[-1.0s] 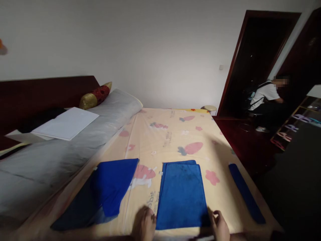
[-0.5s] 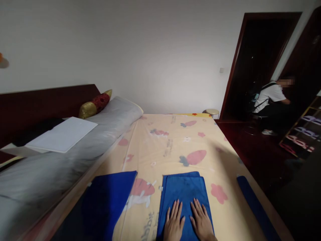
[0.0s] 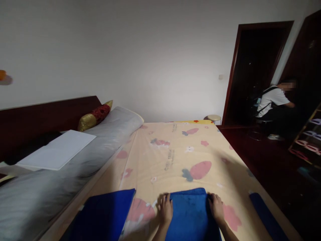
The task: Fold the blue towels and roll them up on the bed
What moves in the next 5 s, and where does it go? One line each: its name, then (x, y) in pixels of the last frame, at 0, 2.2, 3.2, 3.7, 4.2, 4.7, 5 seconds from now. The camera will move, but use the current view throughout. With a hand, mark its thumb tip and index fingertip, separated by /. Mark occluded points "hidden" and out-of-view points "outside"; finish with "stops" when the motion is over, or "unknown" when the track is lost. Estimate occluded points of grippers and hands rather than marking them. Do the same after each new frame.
teal-blue towel: (192, 220) (190, 234) (190, 234) (190, 234) (192, 235) (191, 238) outside
right hand: (210, 198)/(209, 195) outside/(210, 232) outside unknown

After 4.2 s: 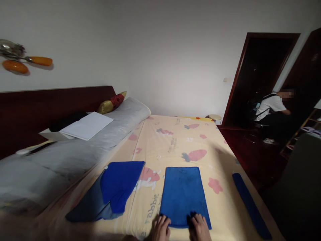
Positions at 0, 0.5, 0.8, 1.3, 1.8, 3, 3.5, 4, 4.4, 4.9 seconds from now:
left hand: (166, 231)/(171, 224) (156, 223)/(159, 223) unknown
right hand: (194, 230)/(189, 222) (209, 219)/(207, 214) (211, 230)/(210, 230) (211, 223)/(211, 225) (209, 219)/(209, 222) (193, 229)/(190, 224) (189, 237)/(186, 226) (206, 233)/(202, 221) (207, 226)/(205, 221) (210, 222)/(208, 215)

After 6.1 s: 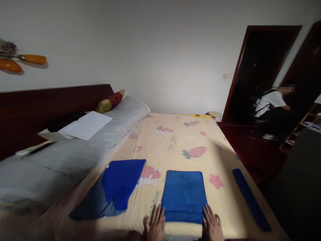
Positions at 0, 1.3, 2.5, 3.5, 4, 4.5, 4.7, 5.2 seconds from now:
teal-blue towel: (184, 196) (185, 192) (184, 192) (184, 192) (184, 189) (184, 196) stops
left hand: (162, 219)/(165, 206) (167, 209)/(170, 202) (164, 208)/(165, 196) (163, 223)/(169, 209) (169, 207)/(172, 199) (171, 211)/(176, 203) (177, 214)/(183, 204) (177, 213)/(183, 201)
right hand: (202, 220)/(202, 208) (203, 209)/(201, 207) (202, 209)/(202, 199) (200, 221)/(195, 209) (200, 205)/(196, 202) (196, 212)/(190, 205) (188, 215)/(185, 204) (186, 215)/(183, 203)

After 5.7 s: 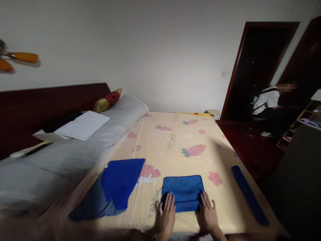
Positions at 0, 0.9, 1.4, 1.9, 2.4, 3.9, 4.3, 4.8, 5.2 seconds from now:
left hand: (173, 208)/(175, 196) (177, 206)/(180, 198) (167, 207)/(170, 197) (172, 206)/(174, 196) (159, 222)/(165, 209) (176, 202)/(176, 192) (163, 215)/(168, 202) (164, 201)/(168, 195) (177, 207)/(182, 195)
right hand: (201, 206)/(200, 195) (189, 206)/(185, 200) (194, 206)/(194, 196) (192, 202)/(192, 194) (208, 222)/(204, 207) (191, 200)/(193, 192) (206, 214)/(200, 202) unknown

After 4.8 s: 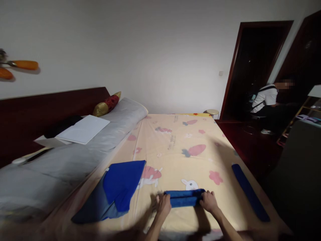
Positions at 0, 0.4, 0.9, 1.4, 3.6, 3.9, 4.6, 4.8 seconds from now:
teal-blue towel: (184, 198) (185, 197) (185, 196) (184, 196) (192, 208) (201, 205) (240, 170) (238, 168)
left hand: (165, 202)/(170, 196) (178, 207)/(184, 195) (166, 207)/(171, 194) (177, 202)/(182, 190) unknown

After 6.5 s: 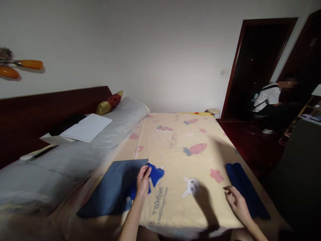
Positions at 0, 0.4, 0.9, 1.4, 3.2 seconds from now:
royal blue towel: (149, 177) (198, 187) (193, 196) (194, 201) (193, 199)
left hand: (151, 168)/(148, 167) (176, 172)/(175, 172) (185, 188)/(186, 175) (196, 198)/(195, 184) (157, 195)/(159, 188)
right hand: (226, 194)/(224, 190) (200, 197)/(198, 186) (196, 194)/(195, 199) (198, 196)/(196, 203) (231, 183)/(235, 183)

